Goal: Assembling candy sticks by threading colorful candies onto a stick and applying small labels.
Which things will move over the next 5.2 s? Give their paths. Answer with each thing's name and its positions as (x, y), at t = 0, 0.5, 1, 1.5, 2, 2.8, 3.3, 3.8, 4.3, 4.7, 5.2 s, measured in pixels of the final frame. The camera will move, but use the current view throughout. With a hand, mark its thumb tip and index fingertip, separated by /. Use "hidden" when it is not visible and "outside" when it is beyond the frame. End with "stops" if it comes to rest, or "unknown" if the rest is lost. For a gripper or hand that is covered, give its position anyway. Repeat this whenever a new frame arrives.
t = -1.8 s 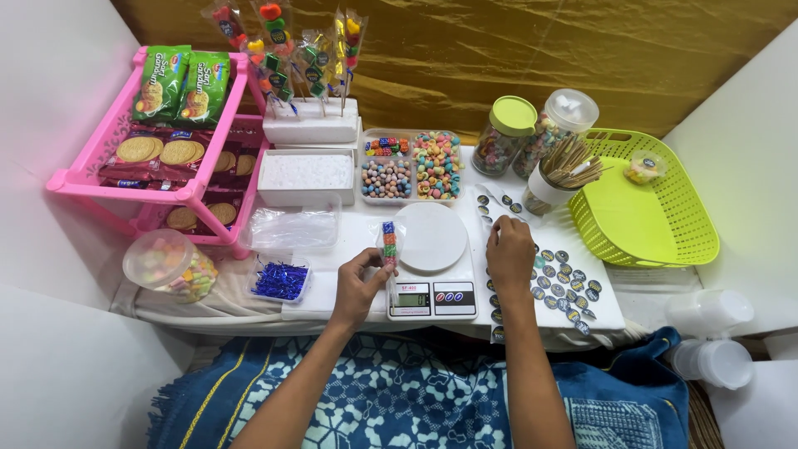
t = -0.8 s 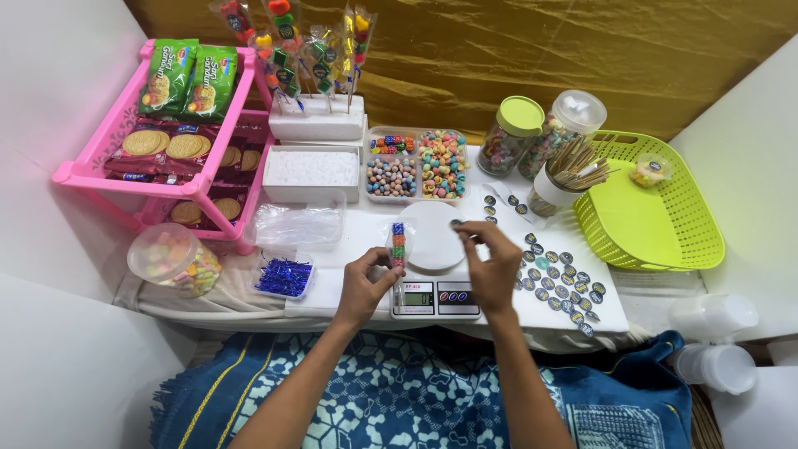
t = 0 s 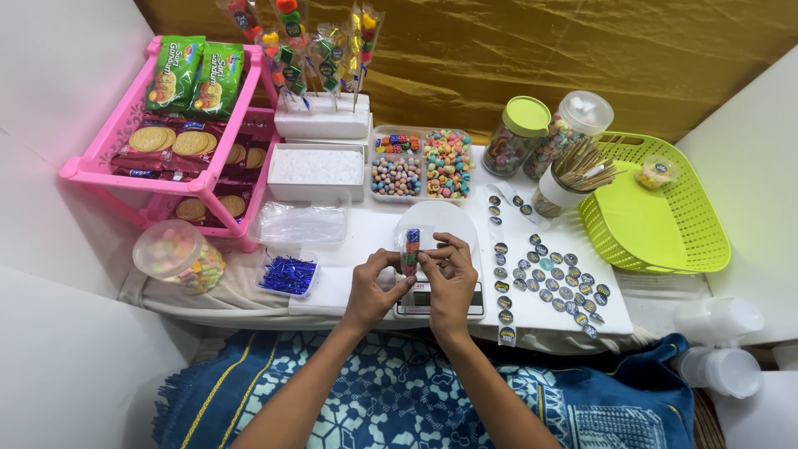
wrapped candy stick: (410, 253) (415, 254) (415, 256) (414, 257) (418, 263) (419, 266) (416, 258) (415, 257) (401, 245) (404, 239) (404, 228)
small round dark sticker: (413, 253) (416, 253) (417, 255) (418, 257) (419, 259) (422, 262) (417, 256) (416, 253) (401, 241) (404, 235) (405, 224)
left hand: (418, 280)/(410, 270) (421, 282)/(414, 271) (421, 284)/(415, 271) (420, 284)/(414, 275) (419, 289)/(415, 282) (418, 292)/(416, 283) (419, 286)/(417, 278) (417, 283)/(415, 276) (408, 271)/(405, 263) (411, 270)/(408, 253) (411, 258)/(406, 248)
right hand: (416, 254)/(418, 255) (411, 252)/(418, 254) (412, 253)/(418, 256) (420, 258)/(415, 252) (424, 262)/(414, 257) (430, 265)/(423, 262) (427, 262)/(422, 266) (432, 256)/(423, 257) (410, 294)/(409, 285) (408, 284)/(405, 281) (405, 274)/(408, 261)

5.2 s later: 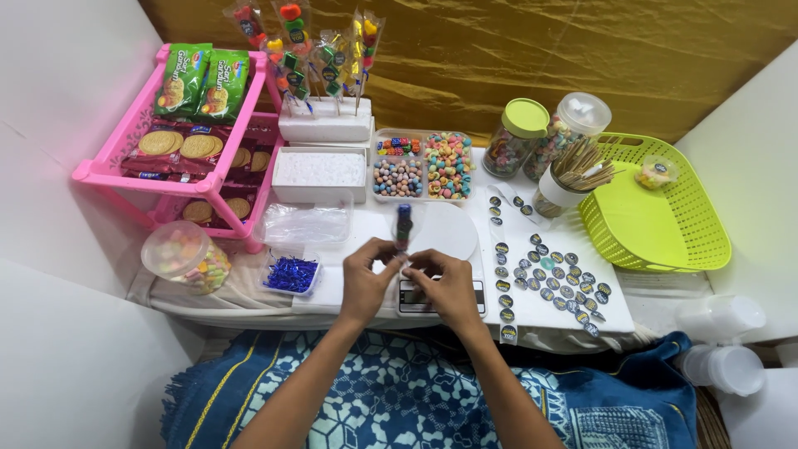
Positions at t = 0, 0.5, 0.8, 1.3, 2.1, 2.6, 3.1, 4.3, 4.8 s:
wrapped candy stick: (403, 228) (285, 97) (279, 104) (274, 102) (275, 111) (273, 118) (277, 112) stops
small round dark sticker: (404, 224) (285, 94) (278, 101) (275, 99) (275, 109) (273, 116) (277, 110) stops
left hand: (410, 258)/(405, 248) (301, 135)/(296, 126) (287, 134)/(284, 127) (283, 132)/(281, 126) (284, 140)/(284, 134) (280, 148)/(279, 142) (294, 137)/(271, 130) (392, 228)/(395, 217) (394, 231)/(398, 221)
right hand: (404, 273)/(407, 261) (424, 266)/(426, 255) (424, 264)/(426, 254) (421, 263)/(424, 254) (421, 264)/(424, 253) (420, 264)/(425, 253) (422, 264)/(424, 254) (586, 190)/(591, 184) (594, 169)/(597, 172)

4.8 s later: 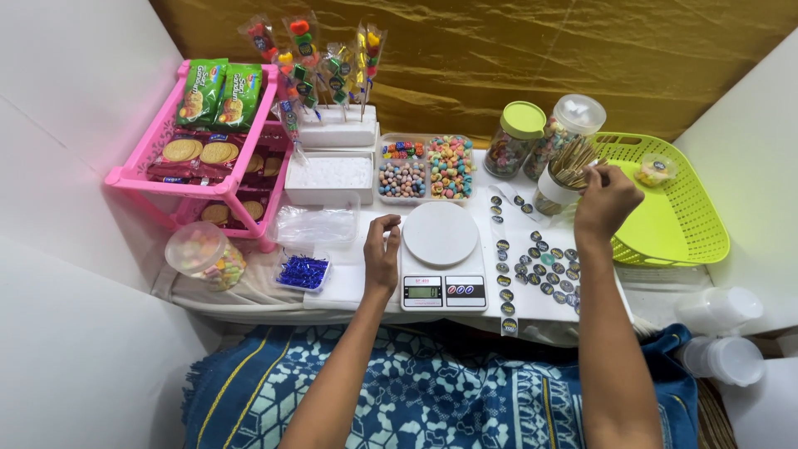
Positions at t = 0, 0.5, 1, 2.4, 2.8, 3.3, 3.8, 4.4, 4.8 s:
wooden skewer: (589, 167) (620, 172) (490, 224) (465, 242) stops
left hand: (396, 226)/(400, 217) (395, 229)/(401, 221) (397, 227)/(400, 220) (413, 161)/(415, 155) (403, 142)/(410, 146) (403, 144)/(407, 143) (397, 146)/(405, 134) (406, 147)/(413, 140) (406, 149)/(414, 136)
right hand: (588, 166)/(591, 169) (653, 163)/(649, 162) (536, 229)/(536, 230) (496, 248)/(489, 243) stops

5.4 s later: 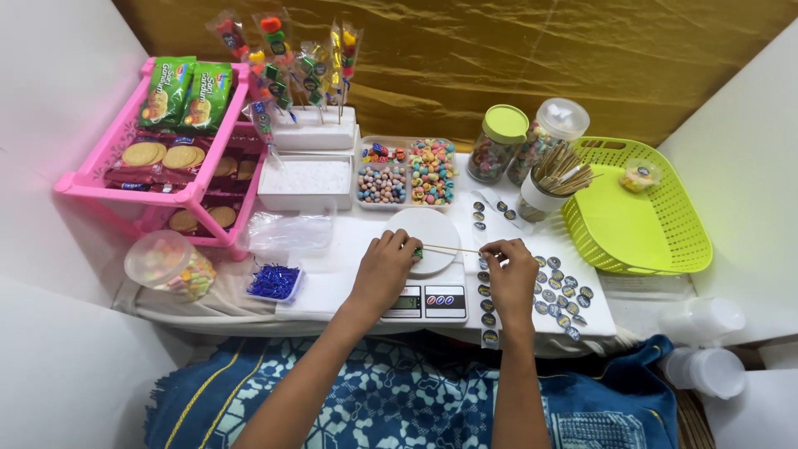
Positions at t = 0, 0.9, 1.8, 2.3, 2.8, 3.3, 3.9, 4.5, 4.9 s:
wooden skewer: (458, 249) (452, 251) (451, 256) (446, 262) (449, 259) (470, 245) stops
green cube candy: (418, 253) (411, 250) (420, 258) (425, 263) (436, 259) (463, 241) stops
blue cube candy: hidden (401, 251) (409, 258) (414, 263) (425, 258) (452, 239) stops
left hand: (418, 254)/(420, 247) (410, 252)/(412, 248) (419, 261)/(420, 253) (426, 268)/(425, 255) (431, 276)/(427, 236) (411, 252)/(403, 238) (390, 160)/(388, 152) (381, 149)/(383, 145) (379, 150)/(381, 153)
right hand: (485, 257)/(480, 253) (486, 254)/(479, 250) (477, 254)/(471, 253) (465, 264)/(460, 261) (470, 261)/(465, 258) (497, 252)/(493, 248) stops

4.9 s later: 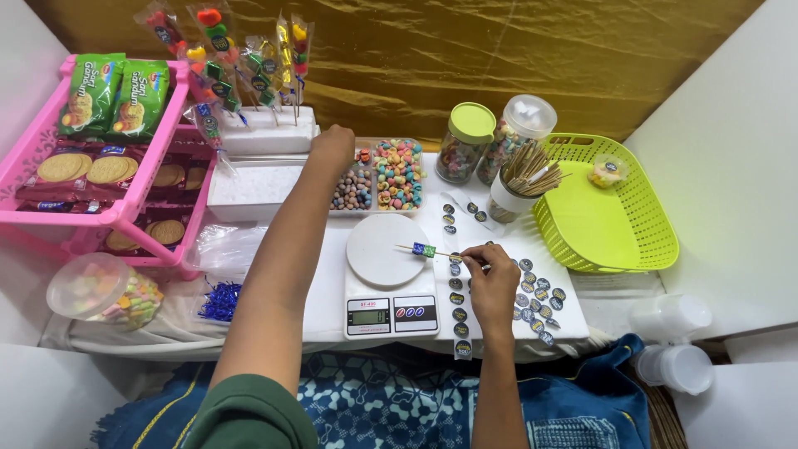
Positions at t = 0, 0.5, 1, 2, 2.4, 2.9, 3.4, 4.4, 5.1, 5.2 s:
wooden skewer: (438, 253) (438, 252) (435, 252) (428, 260) (424, 259) (424, 258) (419, 261) (430, 256) stops
green cube candy: (429, 251) (430, 251) (427, 250) (420, 259) (415, 258) (416, 258) (406, 261) (424, 255) stops
blue cube candy: (418, 248) (418, 249) (417, 248) (409, 258) (404, 257) (404, 256) (394, 260) (412, 253) stops
red cube candy: hidden hidden (366, 158) (375, 254) (375, 255) (375, 253) (381, 260) (401, 253) stops
left hand: (341, 153)/(343, 155) (346, 160)/(350, 162) (362, 158)/(368, 157) (375, 259)/(383, 242) (375, 255)/(381, 245) (375, 257)/(378, 244) (385, 265)/(386, 249) (374, 239)/(372, 222) (337, 159)/(343, 156) (337, 156)/(342, 152)
right hand: (466, 259)/(460, 256) (466, 258)/(461, 256) (464, 258)/(458, 255) (456, 261)/(451, 260) (452, 258)/(447, 259) (453, 258)/(448, 258) (442, 261)/(437, 260) (457, 259)/(453, 257) stops

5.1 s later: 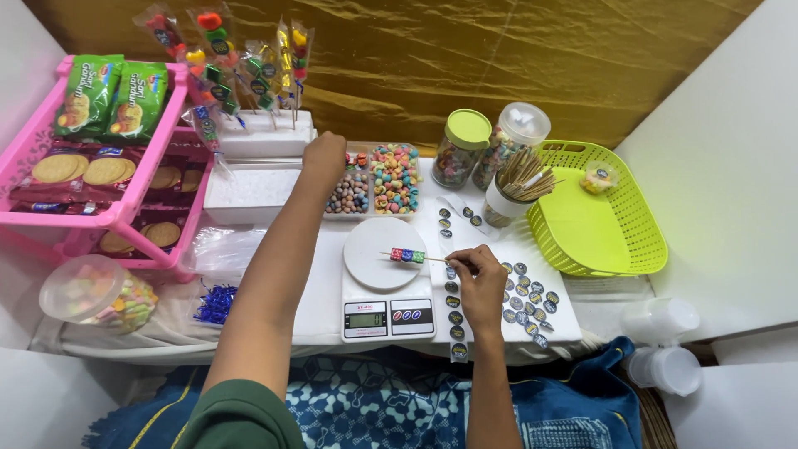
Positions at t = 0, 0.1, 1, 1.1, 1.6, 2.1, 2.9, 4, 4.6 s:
wooden skewer: (425, 258) (424, 258) (429, 256) (428, 255) (434, 253) (432, 257) (426, 259) (422, 263) (411, 272)
green cube candy: (418, 257) (418, 257) (423, 255) (422, 254) (427, 251) (426, 255) (420, 257) (414, 262) (401, 272)
blue cube candy: (408, 256) (407, 255) (412, 253) (411, 252) (416, 249) (414, 252) (408, 256) (403, 261) (390, 272)
red cube candy: (397, 254) (396, 254) (400, 252) (400, 251) (405, 246) (404, 251) (397, 255) (391, 261) (380, 273)
orange cube candy: hidden hidden hidden hidden hidden (374, 256) (375, 253) (380, 261) (370, 273)
left hand: (331, 161)/(337, 159) (331, 159)/(336, 155) (349, 163)/(359, 151) (349, 176)/(360, 167) (371, 255)/(385, 251) (367, 266)/(375, 244) (373, 258)/(376, 237) (377, 266)/(384, 241) (372, 278)/(378, 252)
right hand: (451, 262)/(447, 259) (451, 262)/(446, 259) (456, 262)/(450, 260) (456, 261)/(451, 259) (458, 260)/(455, 258) (459, 261)/(454, 258) (455, 263)/(447, 259) (444, 263)/(438, 262) (429, 270)/(424, 269)

